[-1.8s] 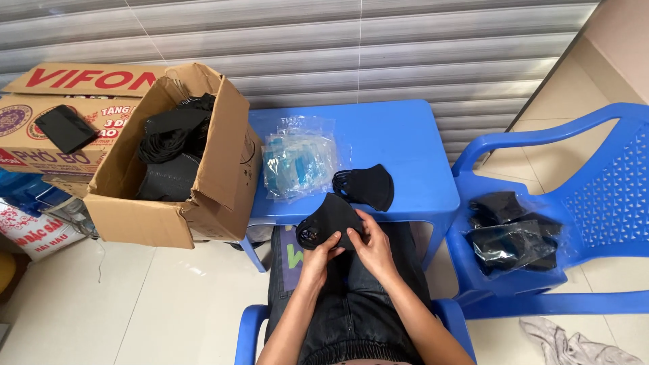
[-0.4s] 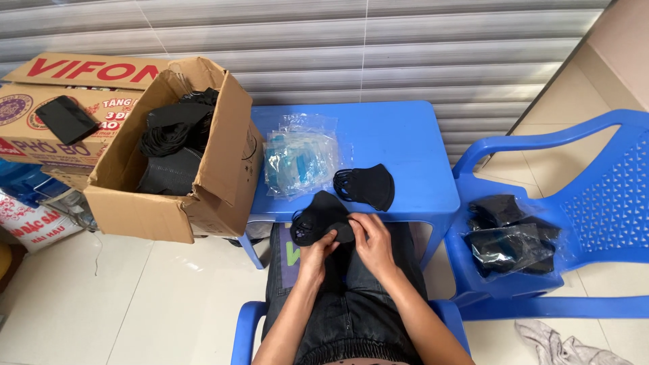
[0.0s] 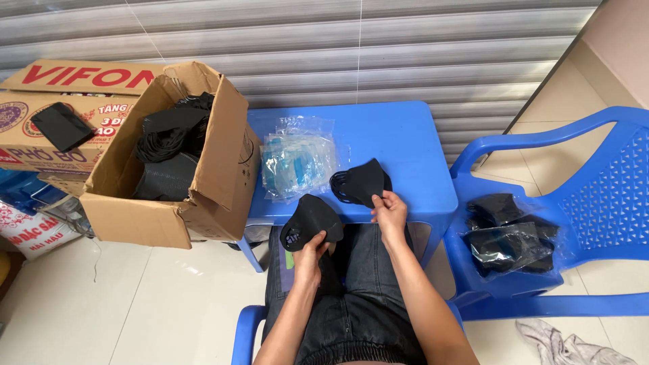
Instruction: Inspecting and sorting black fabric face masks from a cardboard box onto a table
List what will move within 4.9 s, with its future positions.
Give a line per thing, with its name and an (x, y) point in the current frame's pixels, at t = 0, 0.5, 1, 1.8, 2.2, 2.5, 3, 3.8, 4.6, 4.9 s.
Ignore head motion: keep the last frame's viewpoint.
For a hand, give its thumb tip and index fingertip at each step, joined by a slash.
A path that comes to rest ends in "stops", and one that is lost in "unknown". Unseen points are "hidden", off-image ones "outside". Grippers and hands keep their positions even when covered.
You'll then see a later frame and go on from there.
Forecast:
stack of black face masks: (312, 223) (315, 223) (317, 222) (324, 224) (330, 230) (329, 231) (318, 226) (317, 224) (322, 222) (326, 223)
black face mask: hidden hidden hidden (328, 221) (335, 227) (335, 227) (325, 219) (363, 185) stops
left hand: (326, 232)/(316, 230) (329, 234)/(320, 230) (329, 229)/(320, 227) (340, 232)/(329, 227) (348, 242)/(338, 235) (346, 243)/(337, 235) (336, 235)/(326, 229) (332, 235)/(319, 229) (335, 232)/(322, 225) (338, 231)/(327, 226)
right hand: (375, 196)/(376, 193) (379, 198)/(387, 190) (379, 201)/(387, 189) (344, 225)/(347, 208) (348, 216)/(347, 195) (347, 216)/(347, 209) (343, 228)/(339, 223) (377, 197)/(383, 193) stops

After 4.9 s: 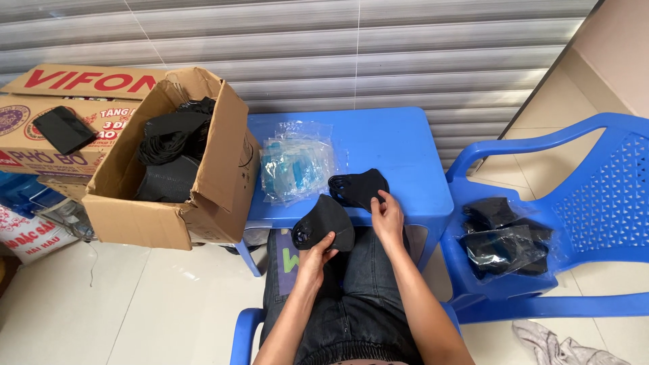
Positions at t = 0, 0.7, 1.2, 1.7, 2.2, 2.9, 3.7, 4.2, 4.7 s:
stack of black face masks: (323, 225) (343, 238) (342, 245) (322, 229) (318, 228) (320, 226) (320, 227) (330, 231) (338, 240)
black face mask: hidden (347, 236) (346, 243) (331, 223) (360, 180) (359, 188) stops
left hand: (335, 233)/(324, 229) (355, 251)/(342, 242) (355, 256)/(343, 243) (337, 235)/(327, 231) (331, 236)/(322, 232) (331, 235)/(319, 230) (330, 232)/(323, 232) (343, 240)/(333, 237) (353, 251)/(345, 243)
right hand: (375, 199)/(379, 192) (357, 230)/(362, 203) (356, 224)/(352, 219) (344, 239)/(344, 232) (368, 200)/(371, 198) (372, 202)/(385, 189) (365, 208)/(370, 196) (349, 237)/(354, 214) (353, 231)/(358, 207)

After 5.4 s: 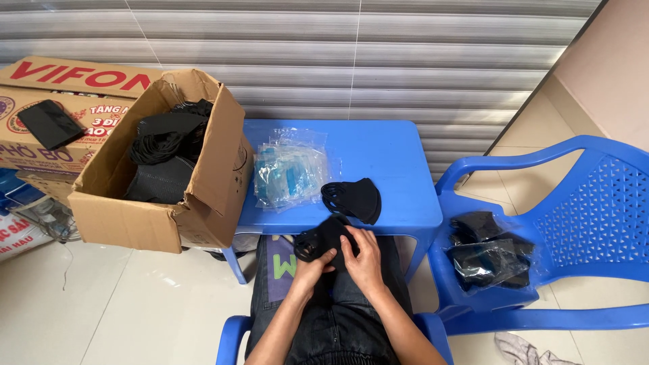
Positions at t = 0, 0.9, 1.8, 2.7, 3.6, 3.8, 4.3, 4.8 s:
stack of black face masks: (322, 240) (310, 235) (305, 233) (313, 232) (329, 245) (326, 243) (310, 235) (307, 234)
black face mask: (329, 235) (319, 228) (352, 197) (354, 198) (354, 198) (354, 198) (354, 198) hidden
black face mask: hidden hidden hidden (317, 229) (335, 242) (333, 239) (320, 229) (352, 192)
left hand: (336, 249)/(330, 244) (324, 243)/(317, 239) (319, 241)/(308, 237) (326, 235)/(320, 238) (342, 255)/(333, 248) (341, 252)/(333, 247) (330, 242)/(319, 237) (319, 240)/(311, 240)
right hand: (343, 237)/(343, 229) (344, 234)/(344, 229) (367, 212)/(377, 202) (334, 234)/(345, 210) (349, 233)/(348, 216) (348, 233)/(349, 224) (339, 241)/(340, 235) (366, 209)/(369, 206)

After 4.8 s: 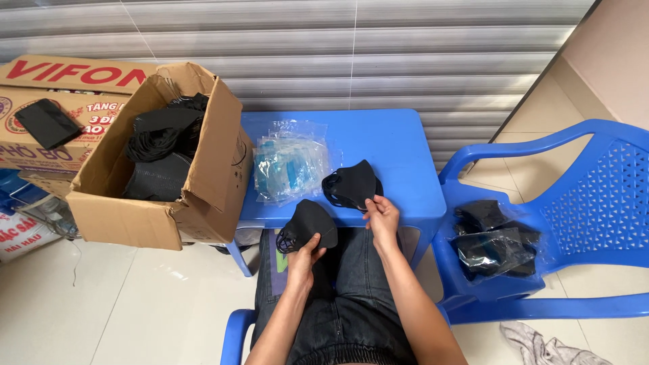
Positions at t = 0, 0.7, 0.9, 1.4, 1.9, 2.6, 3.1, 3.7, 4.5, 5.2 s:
stack of black face masks: (308, 226) (309, 226) (309, 226) (311, 226) (314, 225) (329, 231) (334, 242) (321, 233) (309, 227) (311, 224)
black face mask: (353, 184) (336, 169) (349, 183) (353, 188) (355, 190) (355, 190) (355, 190) (355, 190) hidden hidden
black face mask: hidden hidden hidden hidden hidden (333, 228) (339, 239) (328, 228) (353, 187) (351, 188)
left hand: (320, 232)/(313, 232) (321, 232)/(314, 232) (320, 231)/(313, 233) (323, 233)/(314, 233) (324, 232)/(316, 233) (341, 242)/(331, 237) (345, 253)/(335, 243) (338, 243)/(329, 235) (322, 237)/(317, 236) (321, 235)/(315, 234)
right hand: (368, 200)/(370, 197) (352, 188)/(356, 178) (363, 195)/(369, 188) (371, 201)/(378, 191) (361, 209)/(366, 198) (345, 232)/(350, 213) (347, 228)/(347, 207) (345, 230)/(346, 225) (366, 200)/(372, 194) (367, 201)/(376, 188)

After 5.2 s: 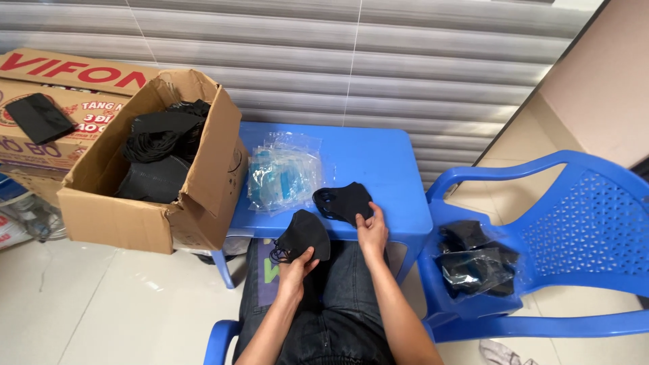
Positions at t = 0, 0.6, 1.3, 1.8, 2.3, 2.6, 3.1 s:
stack of black face masks: (304, 236) (311, 237) (329, 254) (322, 253) (305, 241) (306, 243) (294, 238)
black face mask: hidden hidden (334, 250) (328, 248) (313, 232) (314, 234) (345, 201)
left hand: (314, 247)/(307, 246) (318, 246)/(313, 236) (335, 265)/(332, 259) (332, 262)/(330, 259) (321, 251)/(314, 248) (319, 252)/(313, 250) (302, 244)/(297, 251)
right hand: (359, 216)/(369, 204) (339, 231)/(342, 219) (338, 236)/(338, 223) (336, 237)/(341, 236) (326, 248)/(324, 243) (334, 233)/(334, 231) (359, 211)/(366, 207)

